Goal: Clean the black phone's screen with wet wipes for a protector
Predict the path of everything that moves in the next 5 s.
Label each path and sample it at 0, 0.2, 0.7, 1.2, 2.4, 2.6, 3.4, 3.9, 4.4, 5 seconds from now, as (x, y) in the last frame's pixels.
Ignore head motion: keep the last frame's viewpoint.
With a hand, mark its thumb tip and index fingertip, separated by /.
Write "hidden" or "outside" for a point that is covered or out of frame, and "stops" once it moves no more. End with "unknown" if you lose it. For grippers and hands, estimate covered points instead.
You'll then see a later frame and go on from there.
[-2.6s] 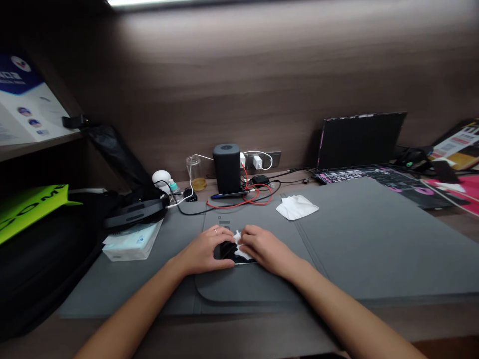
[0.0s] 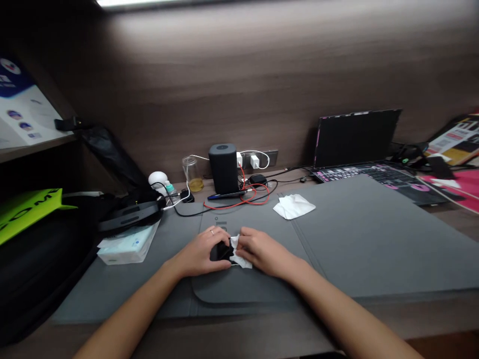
crumpled white wet wipe: (239, 253) (239, 252) (236, 254) (228, 252) (232, 248) (220, 249) (221, 248) (229, 246) (235, 242) (238, 240)
left hand: (230, 263)/(229, 249) (229, 264)/(231, 248) (229, 263)/(233, 243) (226, 262)/(234, 241) (231, 265)/(237, 245) (230, 264)/(236, 245) (230, 264)/(234, 241) (230, 265)/(236, 232) stops
right hand: (238, 250)/(242, 253) (238, 248)/(242, 252) (233, 251)/(235, 255) (236, 262)/(223, 260) (236, 253)/(231, 257) (232, 258)/(226, 262) (231, 256)/(224, 258) (235, 254)/(229, 258) (238, 251)/(233, 254) (244, 245)/(242, 249)

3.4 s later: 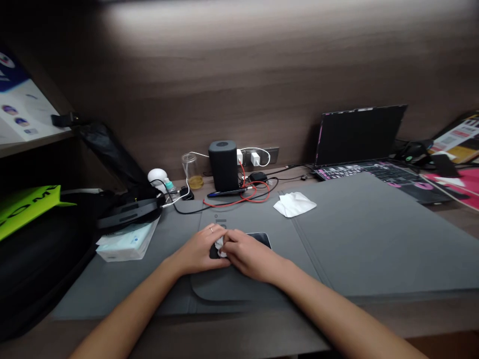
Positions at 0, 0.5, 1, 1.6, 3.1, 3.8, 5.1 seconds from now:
crumpled white wet wipe: (221, 246) (229, 244) (235, 240) (238, 238) (242, 242) (238, 247) (238, 244)
right hand: (230, 254)/(224, 256) (234, 252)/(228, 256) (238, 250)/(233, 252) (244, 244)/(242, 247) (250, 247)/(248, 253) (251, 253)/(245, 254) (248, 250)/(247, 251)

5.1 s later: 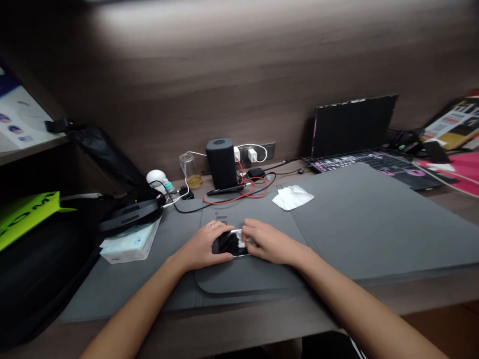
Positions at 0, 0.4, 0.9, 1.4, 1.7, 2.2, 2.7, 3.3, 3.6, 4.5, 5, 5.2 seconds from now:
crumpled white wet wipe: (240, 238) (240, 237) (247, 238) (244, 241) (247, 240) (242, 241) (252, 235) (231, 240) (222, 242) (228, 241) (245, 237) (230, 243)
right hand: (250, 244)/(249, 245) (248, 241)/(245, 243) (251, 239)/(248, 242) (252, 242)/(249, 244) (253, 242)/(250, 244) (253, 244)/(250, 245) (256, 239)/(252, 242) (238, 245)/(236, 249) (231, 249)/(222, 252) (238, 245)/(230, 251) (247, 242)/(240, 249) (244, 248)/(235, 254)

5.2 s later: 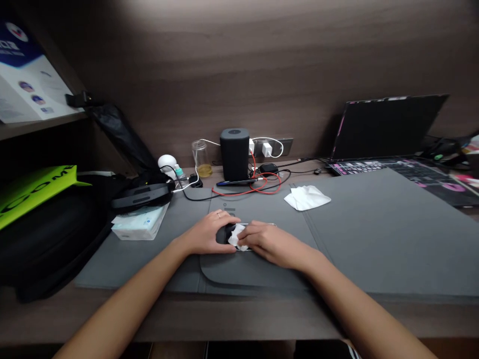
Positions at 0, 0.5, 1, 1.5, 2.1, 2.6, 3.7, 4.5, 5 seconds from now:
crumpled white wet wipe: (238, 236) (255, 235) (264, 233) (259, 237) (270, 237) (263, 236) (242, 235) (232, 233) (227, 236)
right hand: (252, 243)/(242, 249) (261, 240)/(254, 247) (266, 238)/(260, 246) (267, 240)/(262, 249) (270, 238)/(269, 249) (268, 238)/(267, 248) (251, 242)/(241, 242) (240, 242)/(229, 241) (236, 253)/(222, 247)

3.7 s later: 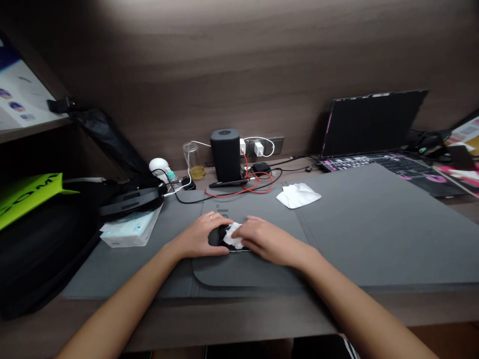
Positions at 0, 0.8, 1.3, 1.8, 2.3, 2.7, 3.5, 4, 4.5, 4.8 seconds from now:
crumpled white wet wipe: (234, 235) (222, 235) (218, 237) (247, 233) (268, 201) (271, 204) stops
right hand: (243, 242)/(234, 242) (232, 243)/(221, 242) (228, 254)/(214, 249) (253, 238)/(250, 242) (268, 211)/(264, 209) (217, 236)/(221, 224) (216, 242)/(221, 228) stops

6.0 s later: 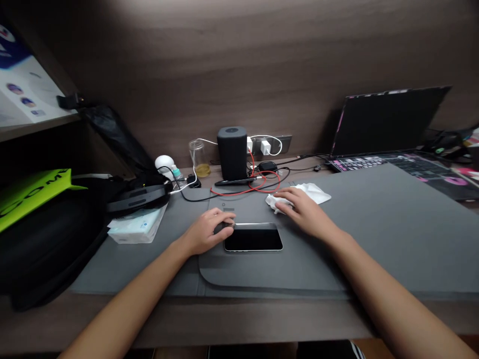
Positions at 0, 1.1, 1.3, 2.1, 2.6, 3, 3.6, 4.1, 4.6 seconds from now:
crumpled white wet wipe: (277, 203) (277, 196) (233, 240) (230, 234) (234, 233) (237, 234) (249, 231) (252, 236) (263, 230)
clear glass screen protector: (251, 226) (249, 216) stops
left hand: (232, 229)/(237, 220) (224, 213)/(231, 205) (226, 215)/(231, 205) (227, 218)/(232, 205) stops
right hand: (277, 205)/(271, 201) (286, 207)/(282, 201) (249, 246)/(240, 242) (234, 251)/(221, 240) (244, 247)/(227, 245) (249, 246)/(232, 245) (257, 243)/(243, 245) (264, 242)/(252, 248) (266, 239)/(256, 245)

